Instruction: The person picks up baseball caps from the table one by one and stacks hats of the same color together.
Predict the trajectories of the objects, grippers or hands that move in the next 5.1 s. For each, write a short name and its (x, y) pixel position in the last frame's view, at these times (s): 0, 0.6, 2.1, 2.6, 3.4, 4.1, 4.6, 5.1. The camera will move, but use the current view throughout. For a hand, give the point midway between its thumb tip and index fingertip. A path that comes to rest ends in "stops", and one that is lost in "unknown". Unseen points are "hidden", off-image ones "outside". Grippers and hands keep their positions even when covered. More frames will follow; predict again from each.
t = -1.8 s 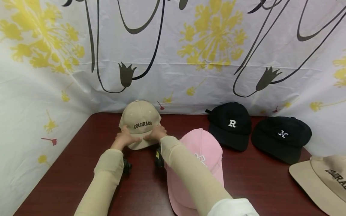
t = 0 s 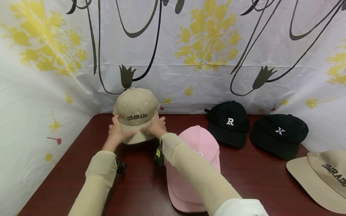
beige Colorado cap: (136, 113) (135, 112) (129, 136) (129, 152) (131, 166) stops
left hand: (129, 123) (126, 121) (117, 145) (117, 161) (120, 174) (120, 178) stops
right hand: (150, 119) (151, 117) (149, 147) (150, 162) (153, 176) (152, 180) stops

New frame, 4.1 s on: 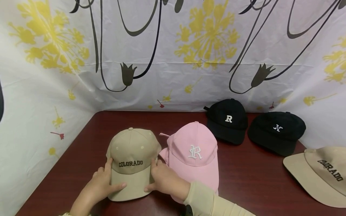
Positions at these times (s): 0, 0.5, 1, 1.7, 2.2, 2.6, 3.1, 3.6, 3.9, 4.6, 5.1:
left hand: (121, 172) (122, 172) (121, 171) (139, 159) (156, 152) (171, 148) (187, 144) (204, 146) (216, 147) (249, 156) (269, 163)
right hand: (152, 174) (153, 174) (153, 174) (159, 171) (171, 167) (186, 162) (208, 158) (232, 157) (244, 156) (271, 162) (289, 168)

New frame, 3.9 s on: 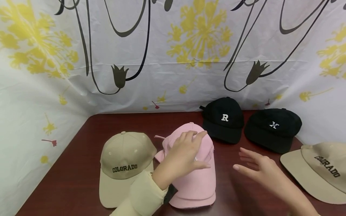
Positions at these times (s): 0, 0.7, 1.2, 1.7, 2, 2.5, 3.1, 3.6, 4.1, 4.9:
beige Colorado cap: (321, 169) (321, 169) (321, 169) (321, 169) (321, 169) (321, 169) (335, 169) (336, 171) (332, 171) (313, 160)
left hand: (210, 149) (244, 157) (265, 163) (290, 167) (295, 165) (292, 161) (300, 167) (301, 168) unknown
right hand: (239, 157) (267, 161) (286, 167) (315, 177) (335, 185) outside outside outside (344, 183) (325, 170)

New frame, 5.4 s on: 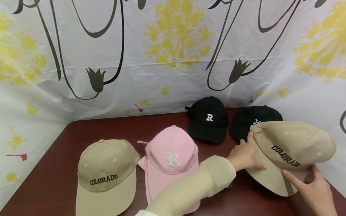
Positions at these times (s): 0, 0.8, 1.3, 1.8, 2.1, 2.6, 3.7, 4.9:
beige Colorado cap: (287, 155) (272, 147) (261, 141) (246, 134) (238, 132) (224, 130) (194, 129) (176, 128)
left hand: (262, 149) (248, 144) (236, 139) (223, 134) (215, 133) (202, 132) (175, 134) (158, 134)
right hand: (297, 167) (283, 156) (272, 149) (259, 140) (253, 138) (239, 136) (212, 133) (195, 130)

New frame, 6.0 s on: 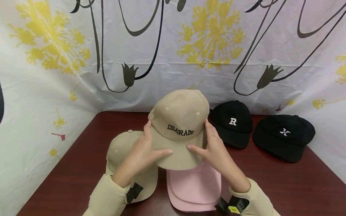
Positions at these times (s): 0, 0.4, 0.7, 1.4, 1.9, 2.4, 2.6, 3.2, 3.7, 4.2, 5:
beige Colorado cap: (180, 128) (170, 129) (164, 131) (148, 136) (139, 139) (130, 141) (126, 144) (121, 154) (120, 160) (121, 163) (123, 168)
left hand: (163, 134) (154, 136) (149, 137) (135, 142) (126, 146) (117, 148) (114, 150) (110, 161) (109, 167) (109, 171) (112, 176)
right hand: (200, 131) (192, 132) (186, 133) (172, 136) (163, 139) (155, 141) (152, 144) (146, 153) (145, 158) (146, 162) (149, 169)

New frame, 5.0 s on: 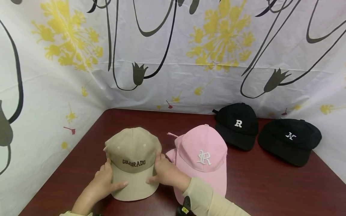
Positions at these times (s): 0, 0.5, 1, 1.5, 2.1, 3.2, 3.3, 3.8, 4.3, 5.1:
left hand: (120, 170) (121, 169) (120, 168) (118, 160) (127, 149) (157, 136) (160, 136) (172, 135) (186, 135) (208, 135)
right hand: (156, 165) (156, 165) (157, 163) (160, 160) (167, 159) (204, 144) (207, 143) (219, 143) (225, 144) (235, 145)

